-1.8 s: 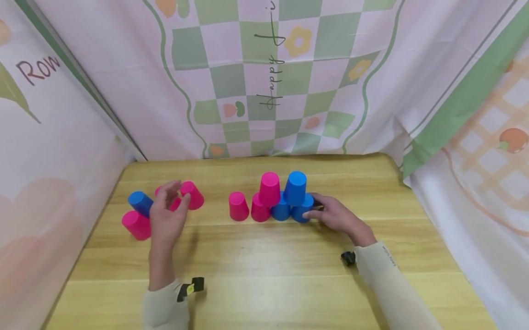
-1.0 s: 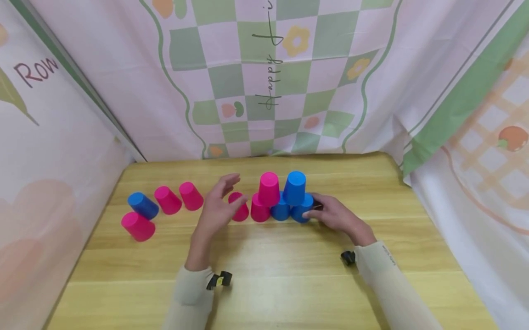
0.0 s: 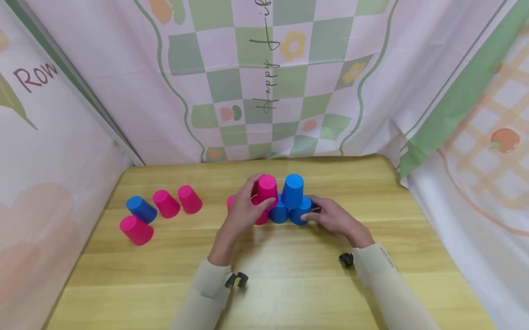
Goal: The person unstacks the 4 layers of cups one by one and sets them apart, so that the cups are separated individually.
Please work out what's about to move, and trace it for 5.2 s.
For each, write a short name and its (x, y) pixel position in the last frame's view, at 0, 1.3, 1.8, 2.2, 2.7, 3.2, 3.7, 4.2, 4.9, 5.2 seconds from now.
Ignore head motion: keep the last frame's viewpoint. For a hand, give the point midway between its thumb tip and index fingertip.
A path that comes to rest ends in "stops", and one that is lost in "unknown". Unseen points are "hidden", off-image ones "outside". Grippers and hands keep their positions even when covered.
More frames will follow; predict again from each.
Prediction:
pink plastic cup: (267, 190) (218, 192) (193, 198) (171, 211) (166, 219) stops
left hand: (281, 187) (229, 187) (204, 194) (181, 205) (175, 214) (174, 219) (173, 220) (170, 213) (164, 201) (166, 198)

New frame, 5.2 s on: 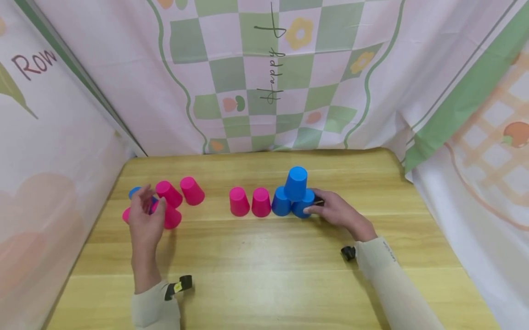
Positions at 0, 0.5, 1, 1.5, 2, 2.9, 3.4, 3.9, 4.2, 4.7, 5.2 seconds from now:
blue plastic cup: (296, 183) (296, 183) (296, 183) (296, 183) (296, 183) (297, 183) (295, 183) (289, 182) (282, 180) (271, 180) (255, 182)
left hand: (169, 190) (212, 182) (247, 180) (276, 180) (292, 180) (312, 179) (310, 179) (304, 179) (297, 177) (285, 176) (267, 178)

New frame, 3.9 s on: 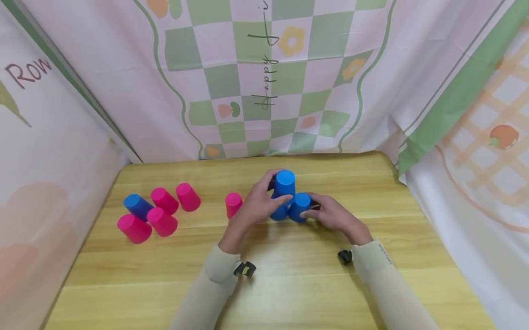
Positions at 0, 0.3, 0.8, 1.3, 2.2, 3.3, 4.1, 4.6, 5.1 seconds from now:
blue plastic cup: (284, 186) (278, 184) (266, 184) (251, 186) (200, 186) (188, 193) (187, 196) (188, 200) (189, 206)
left hand: (299, 183) (292, 181) (281, 181) (263, 182) (212, 181) (200, 189) (197, 188) (199, 194) (200, 198)

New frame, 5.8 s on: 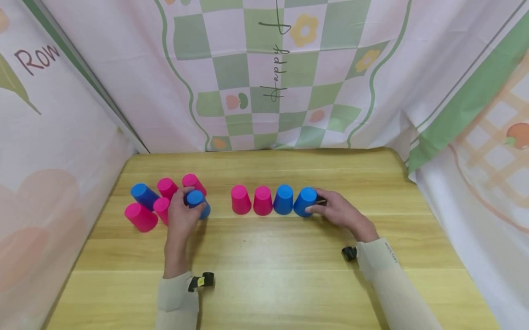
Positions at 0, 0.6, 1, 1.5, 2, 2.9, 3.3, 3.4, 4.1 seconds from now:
left hand: (209, 196) (208, 194) (207, 192) (206, 187) (213, 183) (249, 189) (252, 191) (252, 190) (254, 194)

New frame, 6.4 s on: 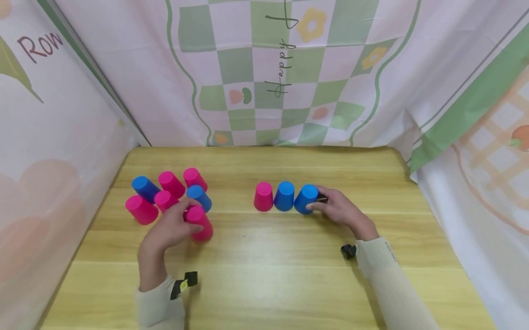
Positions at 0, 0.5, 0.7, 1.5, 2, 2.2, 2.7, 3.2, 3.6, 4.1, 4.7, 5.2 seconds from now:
pink plastic cup: (199, 223) (169, 230) (159, 231) (133, 233) stops
left hand: (213, 218) (183, 223) (171, 225) (144, 227) (140, 226) (140, 225) (139, 223) (121, 206) (144, 191) (204, 181) (242, 181) (258, 185)

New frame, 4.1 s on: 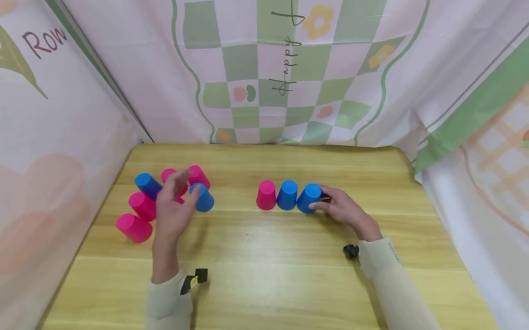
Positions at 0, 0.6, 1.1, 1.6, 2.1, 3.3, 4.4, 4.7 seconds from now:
pink plastic cup: (266, 194) (266, 194) (266, 194) (266, 194) (267, 195) (246, 200) (213, 219) (202, 224)
left hand: (207, 179) (246, 180) (262, 183) (279, 186) (282, 190) (261, 197) (228, 216) (217, 220)

